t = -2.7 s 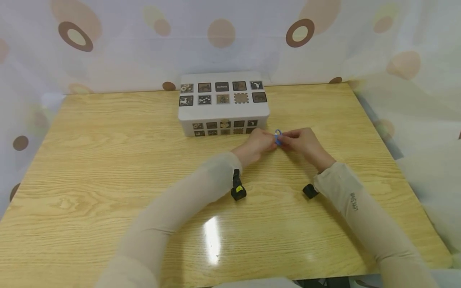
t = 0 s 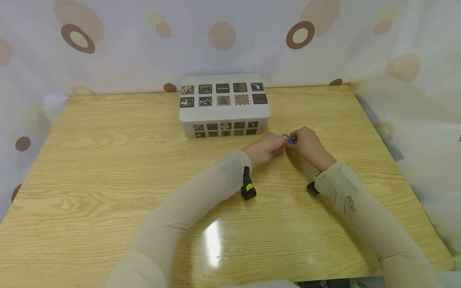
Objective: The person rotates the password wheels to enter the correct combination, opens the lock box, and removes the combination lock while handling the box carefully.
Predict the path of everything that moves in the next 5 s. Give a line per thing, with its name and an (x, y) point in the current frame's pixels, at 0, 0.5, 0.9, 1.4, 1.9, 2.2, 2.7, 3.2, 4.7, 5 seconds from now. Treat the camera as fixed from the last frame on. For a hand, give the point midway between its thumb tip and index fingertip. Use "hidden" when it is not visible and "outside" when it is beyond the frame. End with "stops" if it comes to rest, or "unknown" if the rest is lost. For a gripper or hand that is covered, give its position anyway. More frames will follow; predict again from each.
left hand: (291, 146) (286, 147) (274, 139) (241, 128) (177, 105) (185, 109) (188, 112) (189, 111) stops
right hand: (290, 142) (291, 137) (285, 128) (278, 116) (273, 107) stops

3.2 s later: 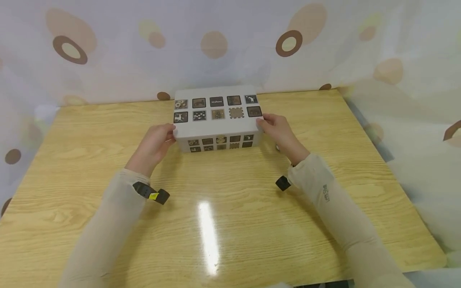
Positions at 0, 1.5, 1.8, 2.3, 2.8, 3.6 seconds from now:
right hand: (264, 118) (265, 120) (264, 120) (262, 122) (262, 127) (263, 128)

